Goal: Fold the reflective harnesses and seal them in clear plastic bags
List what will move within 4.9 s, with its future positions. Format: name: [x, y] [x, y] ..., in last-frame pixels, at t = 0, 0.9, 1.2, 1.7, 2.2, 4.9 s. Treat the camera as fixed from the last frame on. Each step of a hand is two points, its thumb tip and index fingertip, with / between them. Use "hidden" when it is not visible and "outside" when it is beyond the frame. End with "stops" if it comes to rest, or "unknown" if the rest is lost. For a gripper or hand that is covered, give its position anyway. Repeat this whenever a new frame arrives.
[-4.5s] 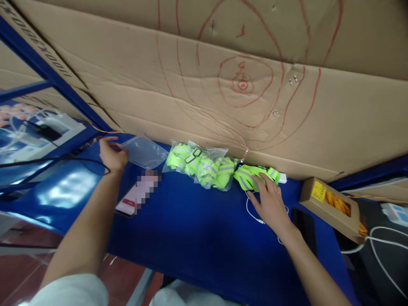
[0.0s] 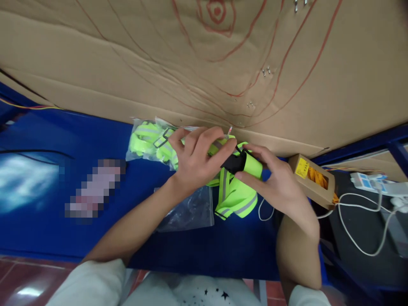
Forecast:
neon green reflective harness: [235, 177] [234, 171] [243, 176] [232, 162] [239, 175] [222, 191]
left hand: [225, 148]/[235, 142] [224, 156]/[236, 141] [238, 165]/[248, 165] [209, 144]/[217, 127] [233, 166]/[246, 149] [138, 118]/[118, 99]
right hand: [238, 177]/[244, 146] [246, 174]/[243, 147] [251, 181]/[254, 148] [248, 186]/[250, 169] [240, 176]/[237, 153] [370, 167]/[404, 144]

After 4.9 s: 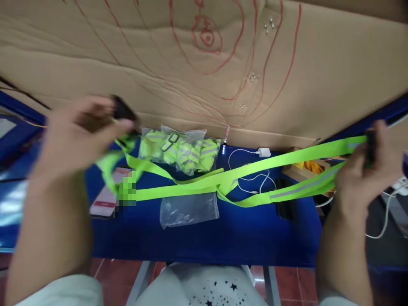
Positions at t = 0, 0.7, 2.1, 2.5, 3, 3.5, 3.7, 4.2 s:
neon green reflective harness: [223, 178] [231, 166] [244, 155] [239, 163] [250, 168] [255, 174] [244, 165] [216, 140]
left hand: [151, 122]/[134, 109] [233, 162]/[232, 150] [253, 158]/[248, 141] [243, 172]/[235, 164] [241, 184]/[248, 164] [251, 192]/[255, 165] [252, 176]/[255, 159] [227, 135]/[222, 132]
right hand: [352, 148]/[374, 124] [267, 148]/[253, 117] [246, 156]/[267, 111] [251, 166]/[241, 143] [264, 157]/[243, 161] [256, 153]/[250, 120] [254, 152]/[243, 125] [223, 169]/[216, 158]

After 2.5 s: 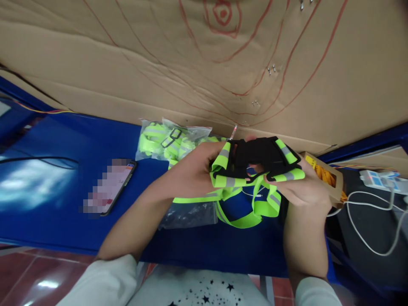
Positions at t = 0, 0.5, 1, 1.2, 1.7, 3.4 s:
neon green reflective harness: [250, 174] [264, 183] [272, 193] [256, 178] [224, 144] [255, 176]
left hand: [255, 189]/[244, 174] [253, 202]/[261, 177] [265, 216]/[271, 180] [265, 193]/[270, 172] [238, 140]/[232, 135] [269, 190]/[262, 177]
right hand: [265, 180]/[252, 149] [284, 174]/[254, 172] [274, 167]/[269, 125] [271, 164]/[258, 129] [230, 178]/[222, 163] [258, 199]/[250, 181]

